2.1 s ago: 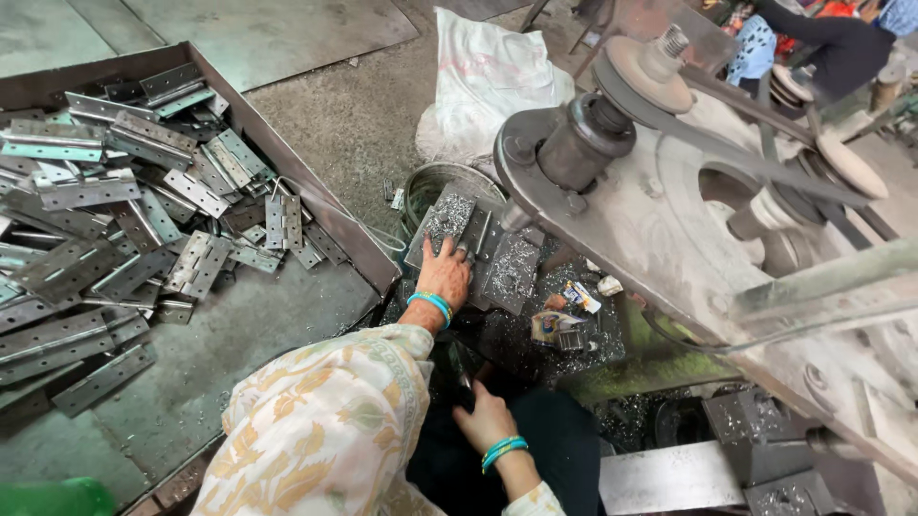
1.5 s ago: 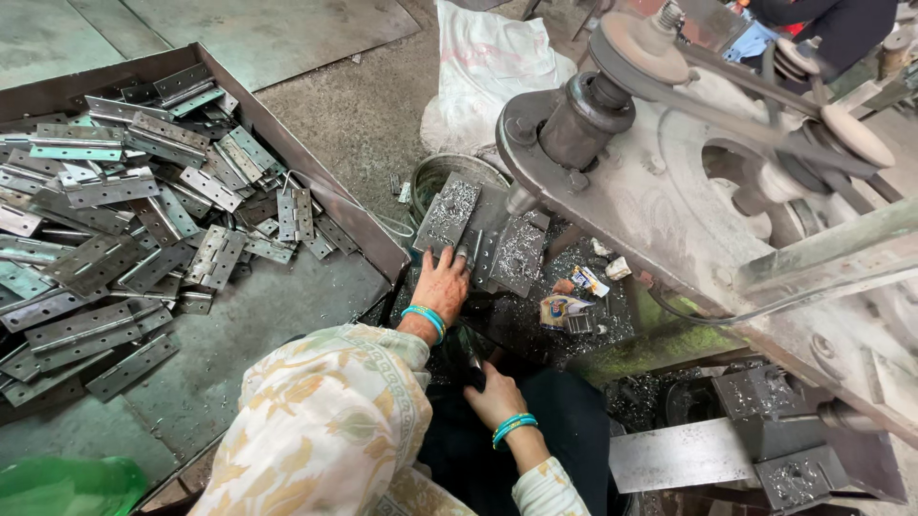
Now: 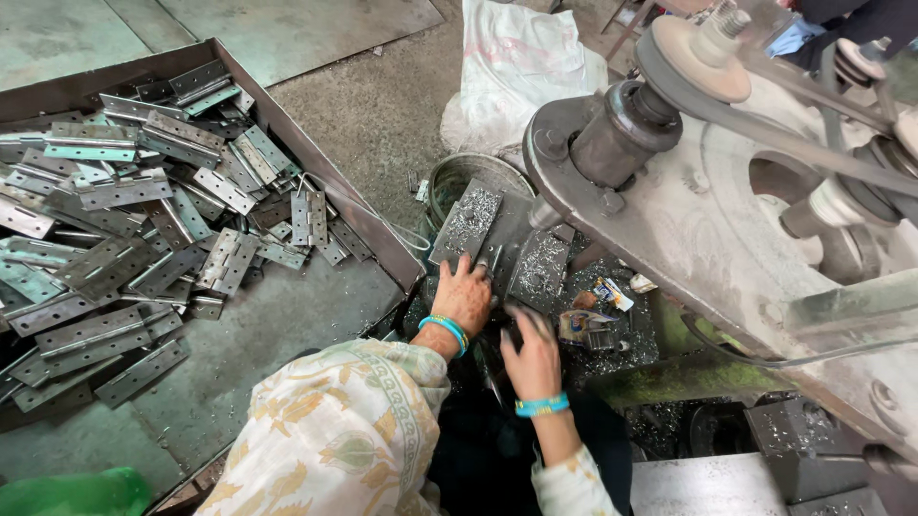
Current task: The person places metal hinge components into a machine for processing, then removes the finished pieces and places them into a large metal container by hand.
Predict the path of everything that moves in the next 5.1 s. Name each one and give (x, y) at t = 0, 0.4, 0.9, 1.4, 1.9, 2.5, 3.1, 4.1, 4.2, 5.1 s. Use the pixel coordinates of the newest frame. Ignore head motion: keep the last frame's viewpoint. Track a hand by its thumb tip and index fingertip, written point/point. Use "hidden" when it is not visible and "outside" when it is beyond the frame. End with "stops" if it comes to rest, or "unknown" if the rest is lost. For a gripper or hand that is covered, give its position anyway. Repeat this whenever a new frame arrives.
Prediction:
steel butt hinge: (495, 267) (496, 254) (499, 248) (500, 240) (500, 234) (502, 224) (500, 224) (517, 225) stops
steel butt hinge: (142, 373) (142, 373) (142, 373) (142, 373) (142, 373) (142, 373) (142, 373) (142, 373) (135, 371) (278, 346)
metal machine lever with dark grip: (492, 378) (480, 397) (487, 386) (473, 405) (470, 415) (475, 411) (483, 395) (493, 373) stops
left hand: (486, 296)/(484, 282) (489, 284)/(485, 277) (491, 280)/(488, 272) (490, 274)/(488, 264) (490, 266)/(489, 258) (493, 266)/(490, 256) (495, 266)/(491, 256) (277, 288)/(276, 275) (230, 325)/(226, 312) (272, 344)/(255, 322)
right hand: (503, 332)/(510, 305) (472, 427)/(492, 391) (476, 418)/(497, 384) (458, 431)/(482, 397) (455, 432)/(480, 398) (464, 428)/(486, 391) (474, 417)/(493, 386) (508, 404)/(508, 373) stops

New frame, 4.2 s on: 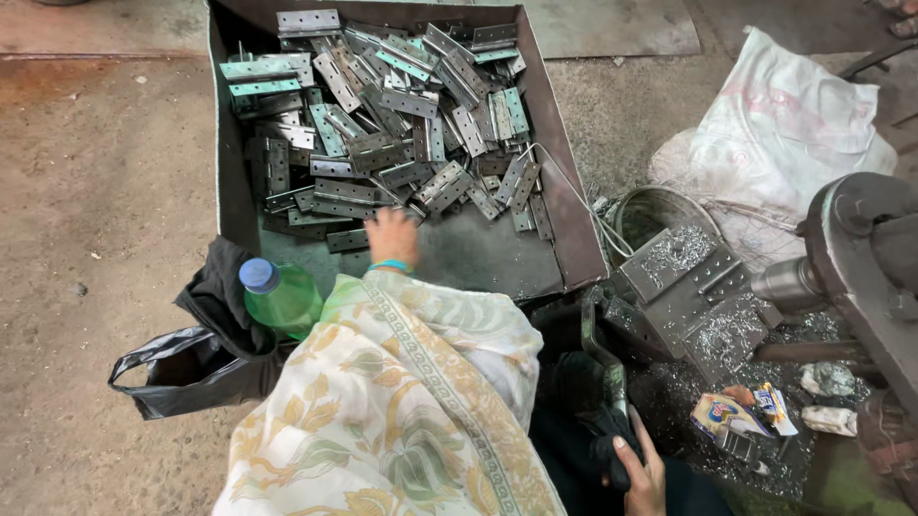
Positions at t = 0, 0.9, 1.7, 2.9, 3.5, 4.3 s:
steel butt hinge: (351, 239) (446, 274) (611, 240) (757, 278) (750, 265) (747, 257)
metal machine lever with dark grip: (615, 398) (614, 398) (618, 413) (595, 411) (606, 410) (581, 416)
left hand: (408, 239)/(408, 227) (426, 270)/(422, 246) (541, 248)/(555, 204) (657, 321)/(654, 312) (661, 317)/(656, 313) (667, 302)/(665, 296)
right hand: (618, 438)/(627, 408) (615, 436)/(622, 407) (610, 444)/(623, 411) (567, 447)/(602, 421) (589, 439)/(617, 415) (557, 437)/(592, 418)

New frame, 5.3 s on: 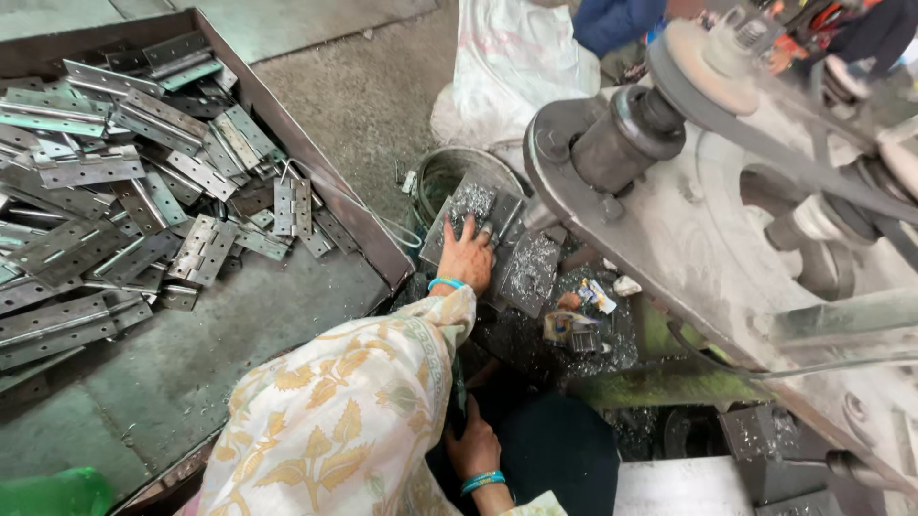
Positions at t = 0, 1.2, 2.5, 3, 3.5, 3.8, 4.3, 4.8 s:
steel butt hinge: (502, 218) (492, 263) (486, 233) (491, 228) (495, 222) (496, 217) (501, 208) (503, 209)
metal machine lever with dark grip: (459, 396) (483, 358) (461, 384) (465, 381) (472, 379) (457, 392) (463, 397) (479, 377)
left hand: (487, 256)/(486, 244) (482, 282)/(490, 263) (478, 272)/(476, 264) (481, 261)/(480, 252) (481, 254)/(480, 247) (483, 260)/(481, 250) (490, 253)/(486, 249) (452, 242)/(452, 217)
right hand: (447, 425)/(471, 393) (490, 367)/(508, 338) (451, 418)/(472, 383) (458, 415)/(479, 377) (465, 404)/(484, 372) (440, 421)/(466, 386) (443, 424)/(473, 384) (477, 411)/(488, 374)

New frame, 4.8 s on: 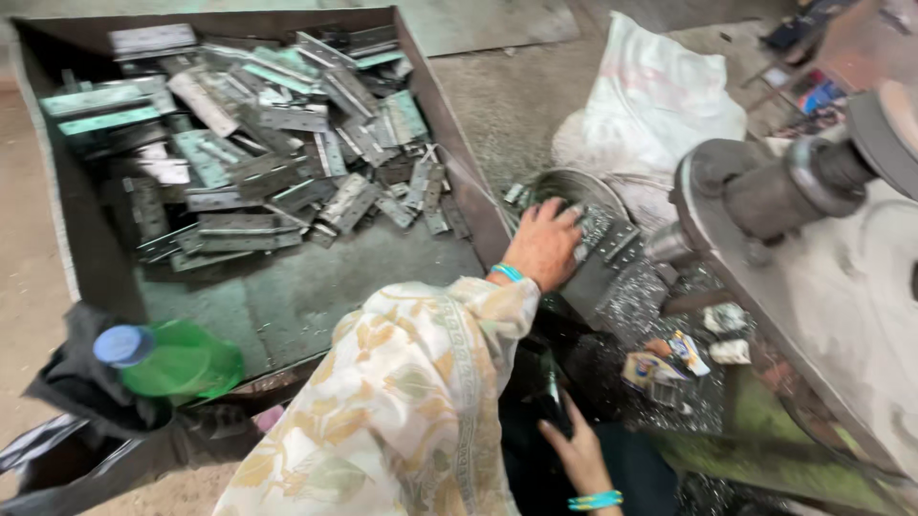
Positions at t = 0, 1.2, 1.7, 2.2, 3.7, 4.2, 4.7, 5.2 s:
steel butt hinge: (349, 204) (437, 235) (618, 296) (627, 251) (637, 239) (619, 251) (623, 248) (625, 239)
metal machine lever with dark grip: (554, 394) (556, 389) (570, 401) (565, 399) (535, 400) (540, 403) (546, 397) (531, 403)
left hand: (572, 255)/(579, 233) (418, 246)/(415, 218) (579, 287)/(591, 269) (585, 297)/(581, 287) (592, 284)/(593, 273) (595, 284)/(593, 278) (591, 286)/(590, 273) (593, 274)/(592, 265)
right hand: (545, 426)/(562, 395) (553, 418)/(559, 383) (558, 423)/(566, 388) (551, 422)/(568, 387) (520, 422)/(546, 394) (524, 433)/(551, 406) (530, 422)/(556, 396) (514, 423)/(543, 399)

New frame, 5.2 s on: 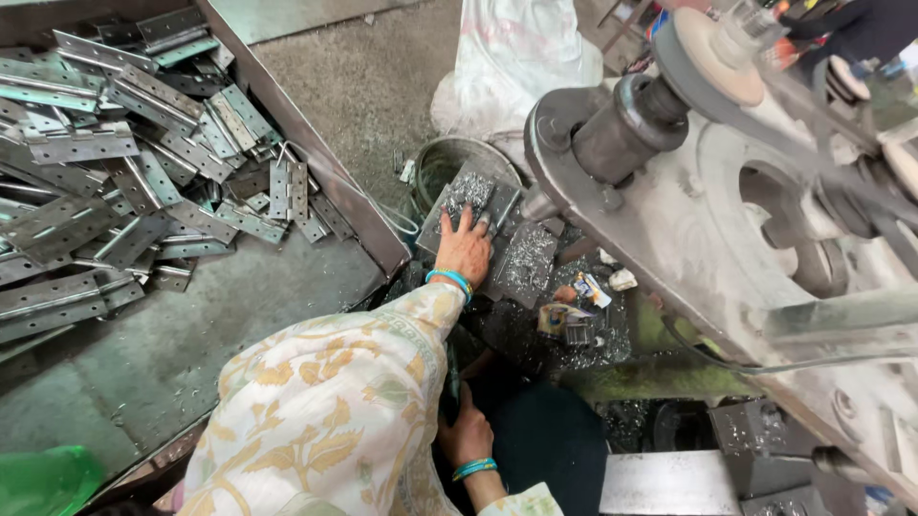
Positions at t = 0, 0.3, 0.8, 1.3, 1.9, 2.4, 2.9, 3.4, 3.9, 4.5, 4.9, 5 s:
steel butt hinge: (501, 209) (500, 216) (488, 267) (493, 263) (526, 274) (487, 252) (487, 235) (493, 230) (495, 227) (497, 216) (499, 208) (500, 207)
metal machine lever with dark grip: (452, 388) (469, 375) (475, 366) (474, 371) (474, 365) (474, 365) (452, 385) (468, 376) (464, 384) (456, 382) stops
left hand: (483, 249)/(482, 239) (485, 254)/(483, 249) (472, 301)/(473, 285) (478, 293)/(476, 282) (494, 257)/(501, 240) (473, 284)/(475, 267) (475, 273)/(475, 261) (482, 262)/(480, 253) (482, 257)/(479, 252) (481, 260)/(479, 245) (487, 251)/(485, 238) (488, 250)/(486, 239)
right hand: (440, 413)/(464, 381) (460, 403)/(480, 374) (465, 392)/(484, 363) (463, 395)/(483, 365) (543, 293)/(552, 283) (488, 306)/(499, 284) (439, 418)/(467, 376) (458, 401)/(479, 367) (454, 405)/(478, 370) (445, 411)/(470, 373) stops

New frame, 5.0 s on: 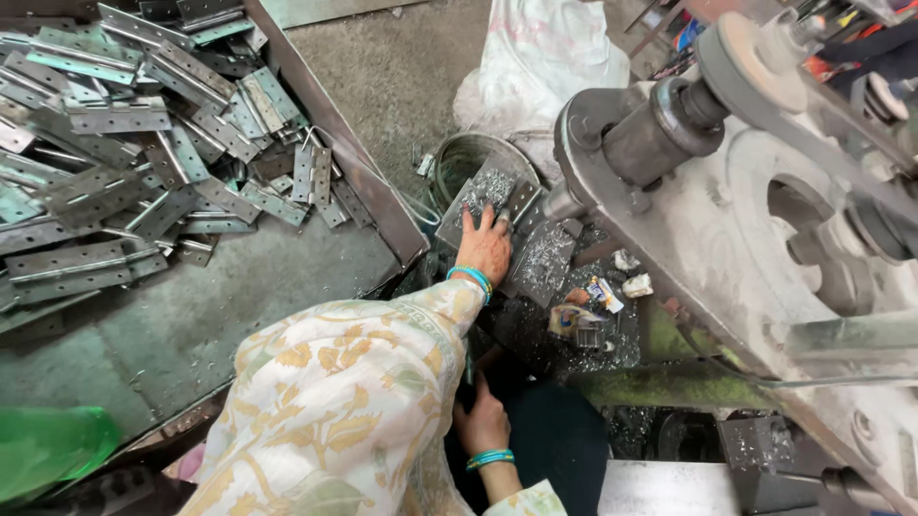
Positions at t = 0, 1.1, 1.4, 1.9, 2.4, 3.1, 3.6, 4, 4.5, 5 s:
steel butt hinge: (67, 271) (67, 271) (67, 271) (113, 262) (227, 272) (539, 260) (527, 216) (532, 211) (525, 204) (526, 203)
metal machine lever with dark grip: (468, 380) (485, 363) (482, 349) (481, 354) (484, 361) (482, 363) (481, 364) (464, 381) (476, 373) (472, 377)
left hand: (504, 246)/(502, 236) (469, 225)/(472, 199) (262, 232)/(261, 221) (190, 277)/(186, 264) (247, 290)/(241, 270) (508, 305)/(509, 277) (496, 278)/(498, 275) (505, 274)/(510, 266) (498, 256)/(496, 252) (494, 253)/(494, 248)
right hand: (456, 405)/(479, 371) (476, 390)/(495, 362) (479, 378)/(496, 352) (475, 382)/(492, 355) (474, 389)/(493, 360) (470, 391)/(492, 357) (468, 390)/(492, 357) (449, 414)/(475, 375) (464, 397)/(486, 364) (460, 404)/(486, 370)

